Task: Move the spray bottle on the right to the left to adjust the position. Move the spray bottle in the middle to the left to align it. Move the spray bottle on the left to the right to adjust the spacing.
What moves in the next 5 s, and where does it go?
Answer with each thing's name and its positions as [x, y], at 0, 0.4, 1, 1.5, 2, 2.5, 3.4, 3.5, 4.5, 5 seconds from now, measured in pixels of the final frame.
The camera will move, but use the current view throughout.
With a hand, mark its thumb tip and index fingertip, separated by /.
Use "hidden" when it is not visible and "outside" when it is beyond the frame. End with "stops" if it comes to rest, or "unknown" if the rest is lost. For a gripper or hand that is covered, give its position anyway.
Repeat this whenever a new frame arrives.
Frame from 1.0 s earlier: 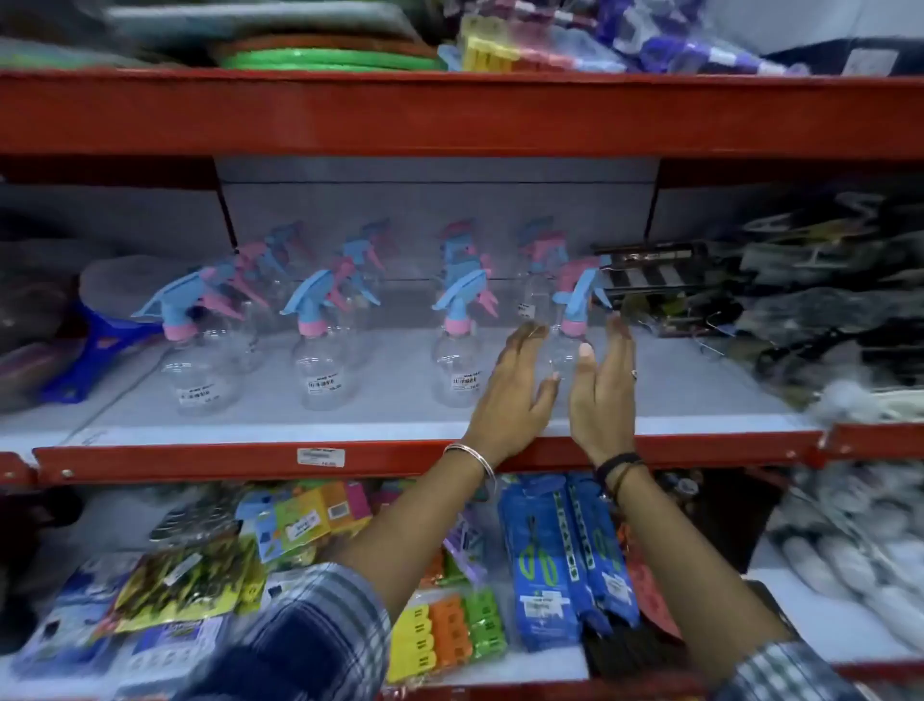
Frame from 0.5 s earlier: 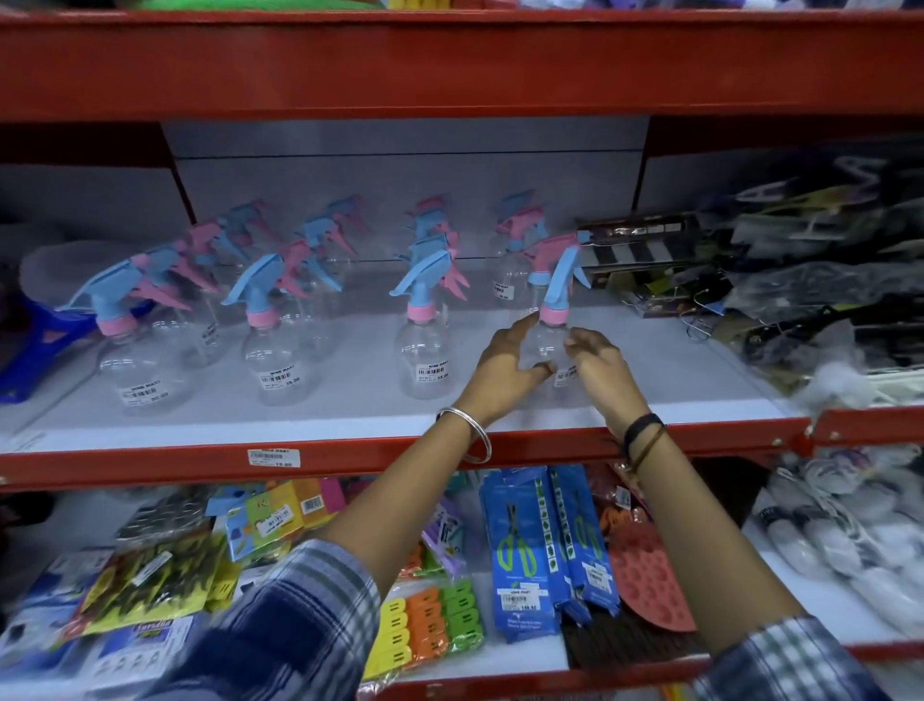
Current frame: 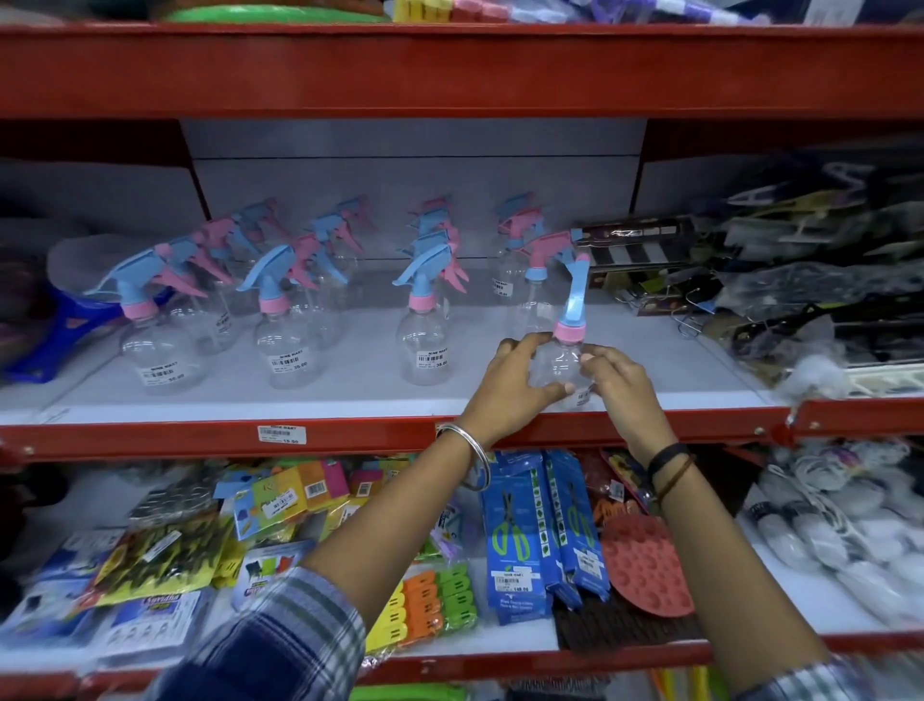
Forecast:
clear spray bottle with blue and pink head: [423, 315] [423, 315] [423, 329] [419, 346] stops
clear spray bottle with blue and pink head: [280, 319] [280, 319] [280, 319] [280, 319] [280, 319] [269, 334] [238, 349] stops
clear spray bottle with blue and pink head: [150, 322] [150, 322] [150, 322] [150, 322] [150, 322] [150, 322] [150, 322] [150, 326] [129, 352] [95, 354]
left hand: [574, 381]/[552, 331] [424, 335]/[396, 324] [414, 346]/[410, 317] [403, 368]/[396, 334] [254, 332]/[240, 316] [256, 354]/[257, 319] [111, 334]/[108, 327] [120, 332]/[123, 322] [75, 374]/[87, 347] outside/[59, 354]
right hand: [585, 353]/[573, 347] [539, 360]/[532, 354] [436, 334]/[438, 326] [435, 352]/[445, 348] [288, 347]/[299, 334] [280, 341]/[296, 335] [117, 351]/[153, 337] [125, 336]/[173, 328] [111, 362]/[144, 348] [79, 348]/[122, 355]

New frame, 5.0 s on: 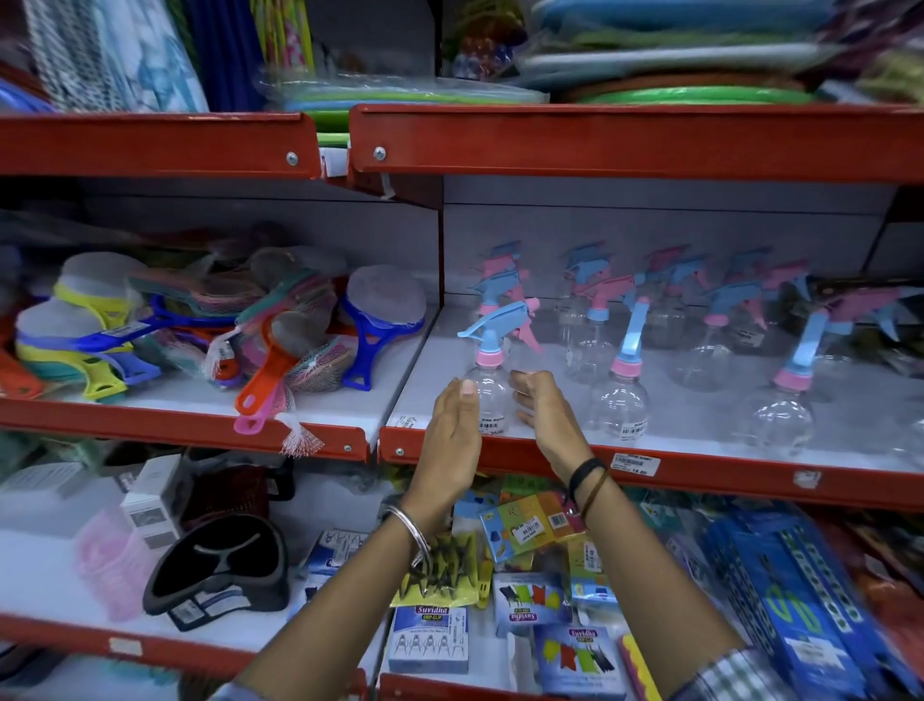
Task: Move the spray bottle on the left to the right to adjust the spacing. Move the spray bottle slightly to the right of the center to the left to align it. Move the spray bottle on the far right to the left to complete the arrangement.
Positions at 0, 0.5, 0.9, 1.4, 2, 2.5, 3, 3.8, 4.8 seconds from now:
clear spray bottle with blue and pink head: [915, 419] [915, 419] [915, 419] [915, 419] [915, 419] [915, 419] [915, 419] [915, 419] outside
clear spray bottle with blue and pink head: [787, 390] [787, 390] [787, 390] [787, 390] [787, 390] [787, 390] [791, 391] [804, 394] [815, 397]
left hand: [474, 380]/[469, 369] [469, 373]/[482, 367] [553, 408]/[557, 386] [627, 395]/[599, 383] [606, 371]/[605, 370] [713, 421]/[702, 399] [815, 413]/[768, 397] [798, 393]/[766, 385] outside
right hand: [527, 366]/[501, 374] [524, 381]/[498, 383] [665, 396]/[625, 391] [683, 380]/[636, 381] [689, 400]/[655, 396] [867, 410]/[813, 395] [865, 381]/[789, 386] [891, 412]/[840, 426] outside

